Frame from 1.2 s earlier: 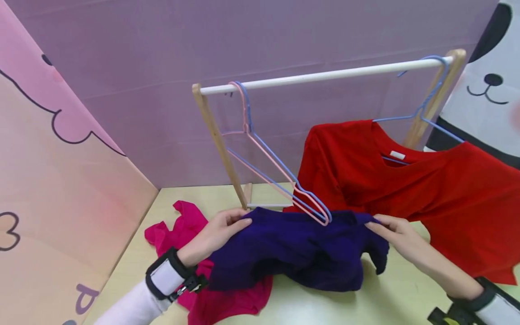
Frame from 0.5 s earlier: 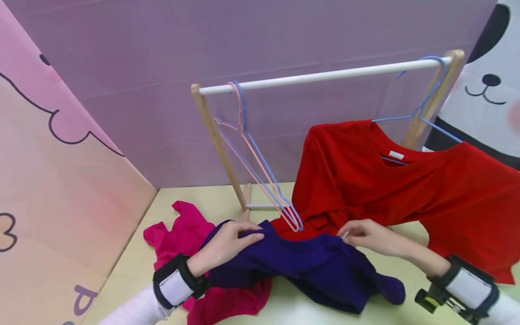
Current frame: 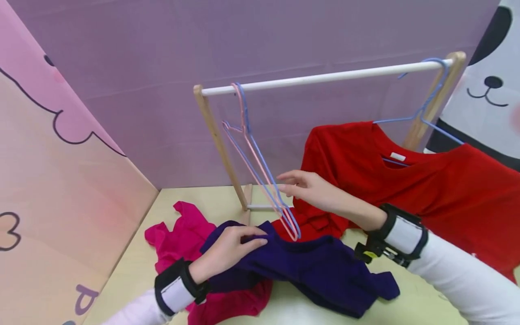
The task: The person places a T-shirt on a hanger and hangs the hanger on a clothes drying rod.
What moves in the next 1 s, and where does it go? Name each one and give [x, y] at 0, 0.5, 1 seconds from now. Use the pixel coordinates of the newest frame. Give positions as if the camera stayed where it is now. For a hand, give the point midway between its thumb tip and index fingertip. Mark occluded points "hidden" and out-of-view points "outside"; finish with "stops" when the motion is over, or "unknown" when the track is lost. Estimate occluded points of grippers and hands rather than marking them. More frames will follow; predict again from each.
blue wire hanger: [250, 135] [249, 135] [261, 126]
right hand: [281, 185] [271, 190] [297, 160]

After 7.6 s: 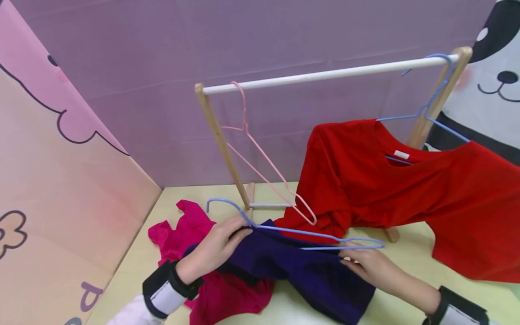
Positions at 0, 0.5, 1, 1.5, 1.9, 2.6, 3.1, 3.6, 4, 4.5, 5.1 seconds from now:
dark purple T-shirt: [292, 262] [297, 257] [292, 270] [294, 270] [304, 274] [325, 274] [345, 255] [360, 206] [375, 180] [374, 193] [364, 195]
blue wire hanger: hidden [253, 232] [272, 243] [281, 249] [309, 243] [348, 240] [362, 203] [384, 134] [401, 91] [393, 116] [379, 120]
right hand: [340, 261] [371, 244] [343, 246] [330, 257] [360, 259] [406, 258] [417, 232] [438, 172] [453, 133] [442, 150] [434, 156]

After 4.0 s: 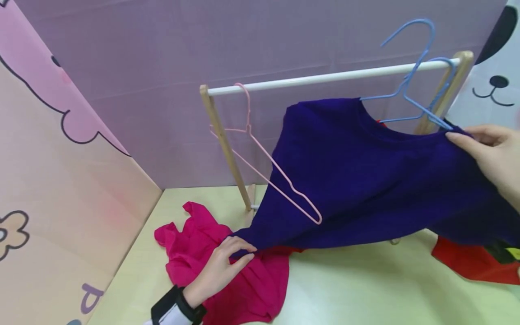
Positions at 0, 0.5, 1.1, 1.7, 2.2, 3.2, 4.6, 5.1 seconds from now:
dark purple T-shirt: [378, 181] [377, 194] [367, 195] [375, 193] stops
magenta T-shirt: [205, 257] [205, 257] [205, 257] [222, 262] [224, 257] hidden [280, 240] [292, 249]
blue wire hanger: [403, 93] [395, 117] [381, 121] stops
left hand: [256, 253] [250, 251] [253, 283] [241, 296] [230, 278] unknown
right hand: [455, 134] [444, 152] [436, 157] [400, 221] [396, 240] [380, 242] [319, 248] [339, 235]

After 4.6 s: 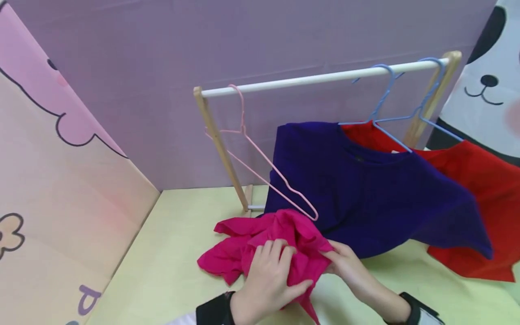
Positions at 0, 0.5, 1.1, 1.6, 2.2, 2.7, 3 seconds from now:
magenta T-shirt: [272, 239] [285, 248] [296, 252] [289, 259] [289, 263] stops
pink wire hanger: [243, 133] [243, 133] [243, 133] [243, 133] [243, 133] [248, 128] [267, 113]
left hand: [301, 262] [266, 253] [247, 235] [257, 238] [263, 245] [262, 246] [259, 243]
right hand: [314, 247] [333, 234] [351, 238] [336, 220] [284, 187] [289, 166] [305, 160]

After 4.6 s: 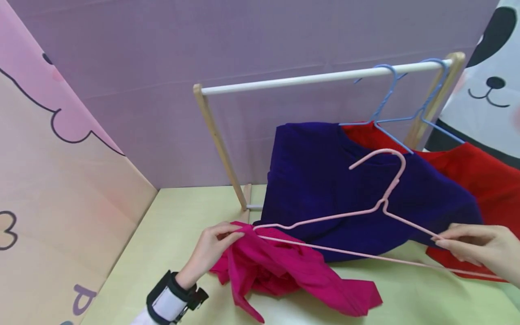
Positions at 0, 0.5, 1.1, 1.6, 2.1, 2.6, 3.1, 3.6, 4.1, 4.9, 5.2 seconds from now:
magenta T-shirt: [287, 265] [288, 271] [288, 272] [285, 267] [282, 263] [276, 263] [283, 261] [288, 259] [286, 265] [289, 265] [296, 268]
pink wire hanger: [383, 209] [359, 227] [301, 238] [270, 239] [272, 228] [260, 221] [257, 223] [256, 228] [283, 237] [289, 236] [307, 224]
left hand: [246, 233] [261, 257] [266, 254] [268, 246] [268, 238] [257, 230] [252, 230] [250, 235] [274, 242] [275, 242] [268, 236]
right hand: [439, 240] [421, 251] [359, 252] [326, 247] [299, 247] [306, 274] [353, 261] [370, 246] [333, 251] [337, 253] [355, 246]

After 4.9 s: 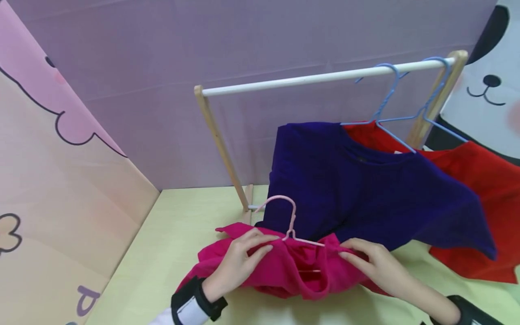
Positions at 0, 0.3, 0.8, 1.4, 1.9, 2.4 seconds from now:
magenta T-shirt: [291, 266] [298, 269] [309, 238] [318, 199] [319, 198] [319, 203]
pink wire hanger: [291, 237] [309, 225] [323, 177] [334, 111] [334, 113] [330, 124]
left hand: [276, 243] [270, 237] [243, 219] [249, 235] [257, 247] [259, 251]
right hand: [339, 254] [357, 246] [373, 205] [386, 145] [385, 143] [379, 152]

